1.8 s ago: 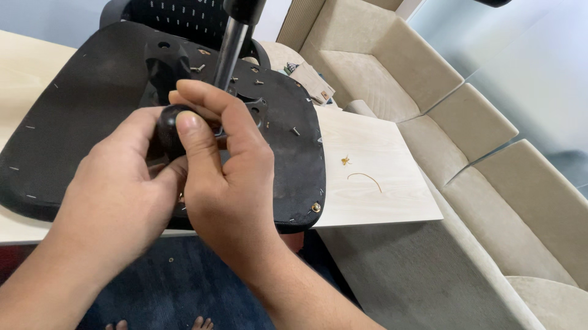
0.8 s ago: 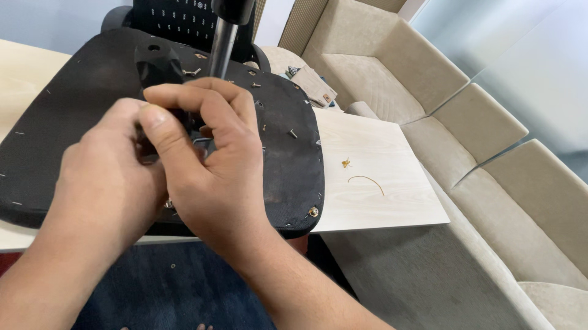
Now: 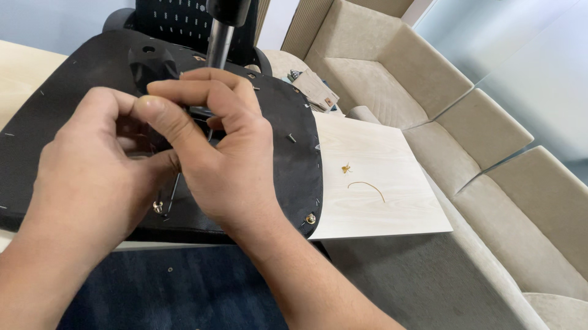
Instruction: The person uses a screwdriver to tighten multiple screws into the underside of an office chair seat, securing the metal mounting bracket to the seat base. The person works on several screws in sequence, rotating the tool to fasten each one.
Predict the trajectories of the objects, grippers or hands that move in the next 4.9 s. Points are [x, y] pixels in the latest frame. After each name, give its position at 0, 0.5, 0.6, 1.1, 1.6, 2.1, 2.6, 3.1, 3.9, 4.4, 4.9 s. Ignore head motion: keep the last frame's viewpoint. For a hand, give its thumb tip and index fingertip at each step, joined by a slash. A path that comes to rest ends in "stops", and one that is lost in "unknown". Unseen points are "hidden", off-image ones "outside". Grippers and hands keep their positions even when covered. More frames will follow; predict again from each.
black-handled screwdriver: [156, 136] [156, 126] [160, 146] [162, 146] [169, 143] [157, 135] [149, 126] [139, 124] [139, 129] [128, 110] [118, 125]
left hand: [184, 154]/[140, 131] [173, 157]/[146, 136] [190, 148]/[163, 122] [189, 156]/[156, 133] [190, 165]/[154, 139] [176, 164]/[150, 139] [162, 156]/[143, 134] [162, 157]/[145, 141] [162, 164]/[154, 142] [147, 172]/[146, 161] [157, 172]/[163, 151]
right hand: [158, 111]/[159, 92] [141, 125]/[152, 107] [150, 122]/[159, 108] [164, 127]/[165, 108] [182, 125]/[178, 106] [171, 114]/[161, 90] [158, 106]/[155, 79] [144, 113]/[143, 84] [149, 113]/[148, 95] [129, 131]/[133, 101] [140, 135]/[131, 109]

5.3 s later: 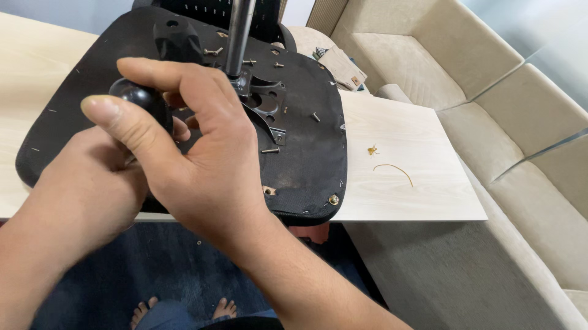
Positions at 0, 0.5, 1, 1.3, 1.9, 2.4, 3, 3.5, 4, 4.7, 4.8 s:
black-handled screwdriver: [147, 108] [150, 105] [139, 116] [133, 118] [156, 110] [159, 111] [156, 101] [158, 105] [158, 96] [135, 105] [143, 95]
left hand: [153, 159]/[161, 157] [153, 153]/[150, 154] [169, 147]/[154, 136] [168, 153]/[156, 130] [165, 150]/[165, 127] [172, 153]/[159, 148] [167, 145]/[165, 129] [169, 145]/[162, 132] [178, 135]/[163, 118] [160, 130]/[146, 110] [160, 133]/[142, 114]
right hand: [118, 116]/[132, 86] [132, 111]/[135, 80] [152, 96]/[149, 76] [146, 100]/[137, 81] [119, 108]/[127, 89] [116, 112]/[131, 88] [134, 106]/[127, 79] [129, 108]/[125, 82] [139, 101]/[133, 71] [137, 87]/[127, 63] [130, 103]/[130, 69]

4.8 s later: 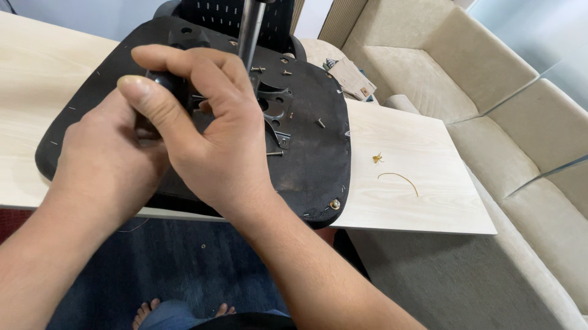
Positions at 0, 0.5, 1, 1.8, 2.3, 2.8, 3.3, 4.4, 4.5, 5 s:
black-handled screwdriver: [162, 93] [166, 97] [170, 96] [161, 85] [167, 80] [157, 82] [161, 93] [153, 86] [163, 91] [155, 78]
left hand: [175, 130]/[160, 113] [170, 134]/[155, 127] [171, 139]/[161, 130] [180, 127]/[175, 116] [181, 126]/[176, 106] [174, 135]/[166, 127] [164, 131]/[157, 124] [165, 131]/[165, 116] [162, 137]/[160, 124] [170, 132]/[170, 116]
right hand: [149, 98]/[151, 67] [129, 96]/[139, 70] [136, 96]/[144, 69] [159, 94]/[158, 59] [159, 87]/[156, 61] [146, 93]/[147, 62] [130, 96]/[139, 63] [143, 98]/[152, 65] [138, 103]/[154, 66] [153, 89]/[157, 53]

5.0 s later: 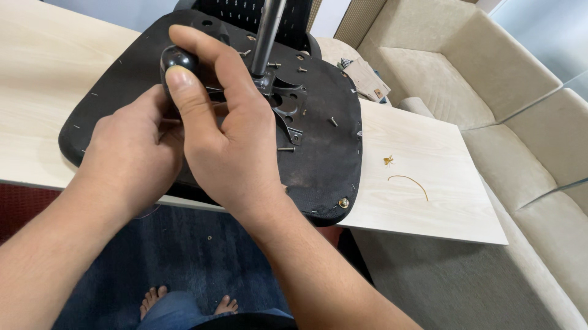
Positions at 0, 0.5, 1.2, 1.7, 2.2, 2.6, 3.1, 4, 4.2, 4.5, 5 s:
black-handled screwdriver: [175, 68] [176, 67] [173, 75] [172, 78] [174, 76] [171, 76] [164, 76] [181, 78] [182, 77] [181, 77] [186, 77]
left hand: [186, 122]/[187, 107] [190, 126]/[191, 111] [178, 140]/[181, 126] [189, 136]/[184, 130] [170, 140]/[183, 121] [181, 134]/[184, 120] [190, 135]/[181, 131] [204, 133]/[189, 135] [207, 133]/[194, 132] stops
right hand: [175, 77]/[181, 43] [171, 77]/[177, 49] [138, 82]/[162, 50] [137, 84]/[157, 48] [142, 81]/[162, 46] [142, 85]/[159, 46] [135, 88]/[150, 48] [151, 93]/[167, 40] [155, 92]/[169, 38] [149, 88]/[164, 39] [155, 83]/[168, 37]

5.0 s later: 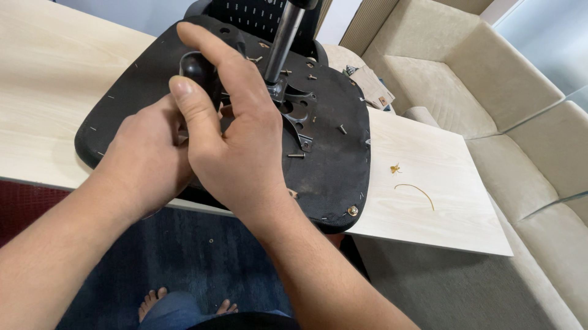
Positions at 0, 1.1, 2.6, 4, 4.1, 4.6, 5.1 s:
black-handled screwdriver: [202, 79] [201, 103] [185, 101] [187, 103] [187, 102] [183, 78] [192, 104]
left hand: [215, 137]/[206, 130] [214, 124]/[209, 108] [201, 129]/[202, 107] [208, 124]/[205, 100] [205, 125]/[203, 101] [194, 129]/[193, 117] [199, 122]/[195, 107]
right hand: [176, 85]/[190, 42] [205, 73]/[201, 50] [177, 78]/[180, 63] [186, 76]/[184, 59] [185, 75]/[184, 57] [172, 79]/[175, 52] [182, 73]/[183, 40]

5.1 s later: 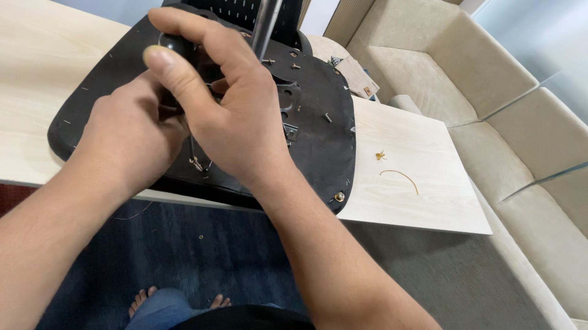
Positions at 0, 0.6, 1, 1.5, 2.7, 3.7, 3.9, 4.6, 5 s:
black-handled screwdriver: [179, 96] [191, 98] [171, 108] [148, 61] [265, 117] [317, 174] [320, 172] [314, 167] [328, 201]
long metal screw: [196, 164] [192, 161] [180, 158] [192, 166] [207, 167] [176, 119] [156, 123] [154, 115] [154, 115]
left hand: [186, 115]/[181, 100] [206, 123]/[179, 101] [205, 135]/[187, 125] [200, 147]/[193, 152] [207, 168]/[209, 165] [174, 119]/[164, 116] [169, 132]/[155, 118] [195, 166]/[190, 141] [245, 198]/[246, 179]
right hand: [169, 63]/[168, 28] [163, 58]/[169, 30] [136, 55]/[129, 19] [115, 71]/[104, 30] [312, 77]/[323, 54] [356, 190]/[340, 181] [360, 190]/[340, 183] [359, 188]/[346, 185] [384, 223]/[365, 214]

